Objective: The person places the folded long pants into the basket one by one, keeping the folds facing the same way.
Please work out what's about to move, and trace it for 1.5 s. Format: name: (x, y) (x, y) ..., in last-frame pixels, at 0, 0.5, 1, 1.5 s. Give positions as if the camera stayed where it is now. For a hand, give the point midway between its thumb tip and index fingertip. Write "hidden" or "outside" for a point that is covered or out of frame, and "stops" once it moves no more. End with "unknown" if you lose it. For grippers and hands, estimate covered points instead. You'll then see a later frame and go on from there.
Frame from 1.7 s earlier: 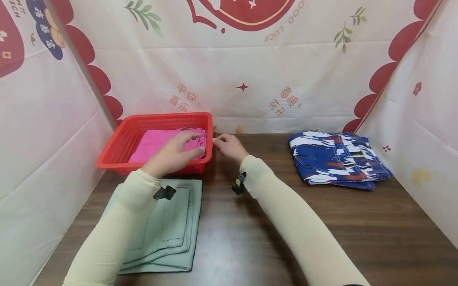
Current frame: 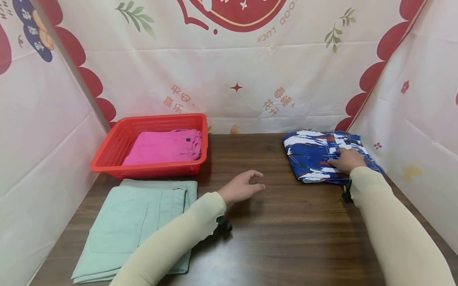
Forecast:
left hand: (271, 181) (276, 163) (285, 160) (298, 161)

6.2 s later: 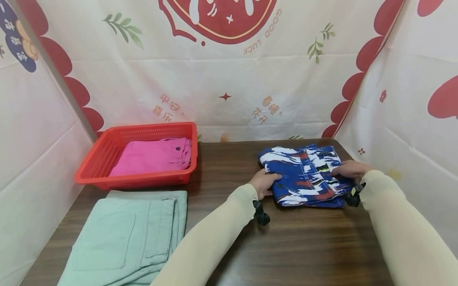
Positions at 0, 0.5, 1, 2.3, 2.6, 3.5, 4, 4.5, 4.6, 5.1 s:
folded blue pants with white and red pattern: (303, 176) (302, 175) (298, 169) (287, 162) (285, 163) (280, 162) (279, 160) (277, 159) (277, 159) (272, 156)
left hand: (286, 173) (281, 174) (276, 169) (260, 160) (258, 161) (252, 158) (250, 157) (247, 156) (246, 155) (240, 153)

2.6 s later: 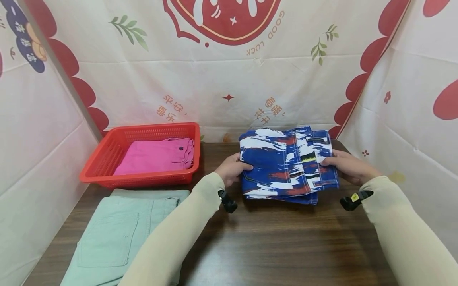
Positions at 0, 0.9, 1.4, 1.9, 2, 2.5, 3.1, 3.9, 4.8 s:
folded blue pants with white and red pattern: (287, 164) (283, 162) (281, 161) (279, 160) (279, 159) (274, 156) (269, 152) (262, 151) (256, 148)
left hand: (260, 161) (254, 158) (252, 158) (249, 156) (249, 156) (243, 154) (237, 150) (231, 148) (223, 146)
right hand: (325, 156) (324, 154) (323, 153) (321, 152) (321, 151) (316, 147) (312, 144) (304, 142) (298, 139)

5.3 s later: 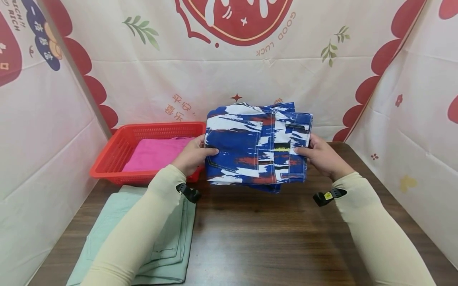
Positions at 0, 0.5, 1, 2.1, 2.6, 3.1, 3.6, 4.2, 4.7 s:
folded blue pants with white and red pattern: (258, 145) (252, 143) (247, 140) (235, 137) (227, 134) (221, 131) (214, 127) (205, 124) (193, 121)
left hand: (226, 143) (220, 142) (215, 140) (203, 137) (196, 135) (190, 133) (184, 128) (174, 125) (162, 124)
right hand: (302, 138) (296, 136) (291, 134) (278, 131) (272, 126) (266, 124) (260, 120) (251, 119) (240, 117)

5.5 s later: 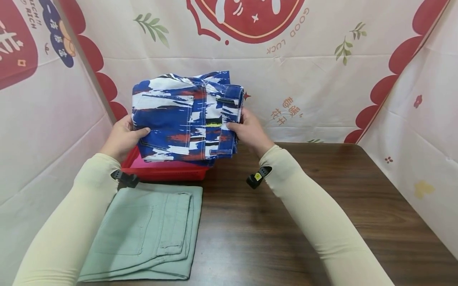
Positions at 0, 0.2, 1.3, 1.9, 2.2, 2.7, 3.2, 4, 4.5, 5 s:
folded blue pants with white and red pattern: (187, 118) (183, 116) (165, 121) (162, 125) (161, 127) (163, 131) (165, 136) (168, 141) (168, 146) (168, 145)
left hand: (156, 120) (152, 121) (135, 124) (132, 128) (131, 131) (135, 135) (137, 139) (139, 144) (138, 148) (158, 149)
right hand: (235, 116) (231, 115) (214, 116) (210, 122) (208, 124) (208, 129) (208, 134) (207, 137) stops

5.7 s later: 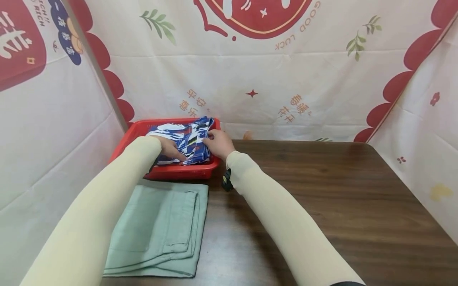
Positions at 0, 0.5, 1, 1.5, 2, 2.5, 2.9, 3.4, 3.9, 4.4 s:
left hand: (190, 156) (186, 154) (202, 153) (217, 156) (211, 159) (212, 160) (211, 163) stops
right hand: (212, 136) (222, 142) stops

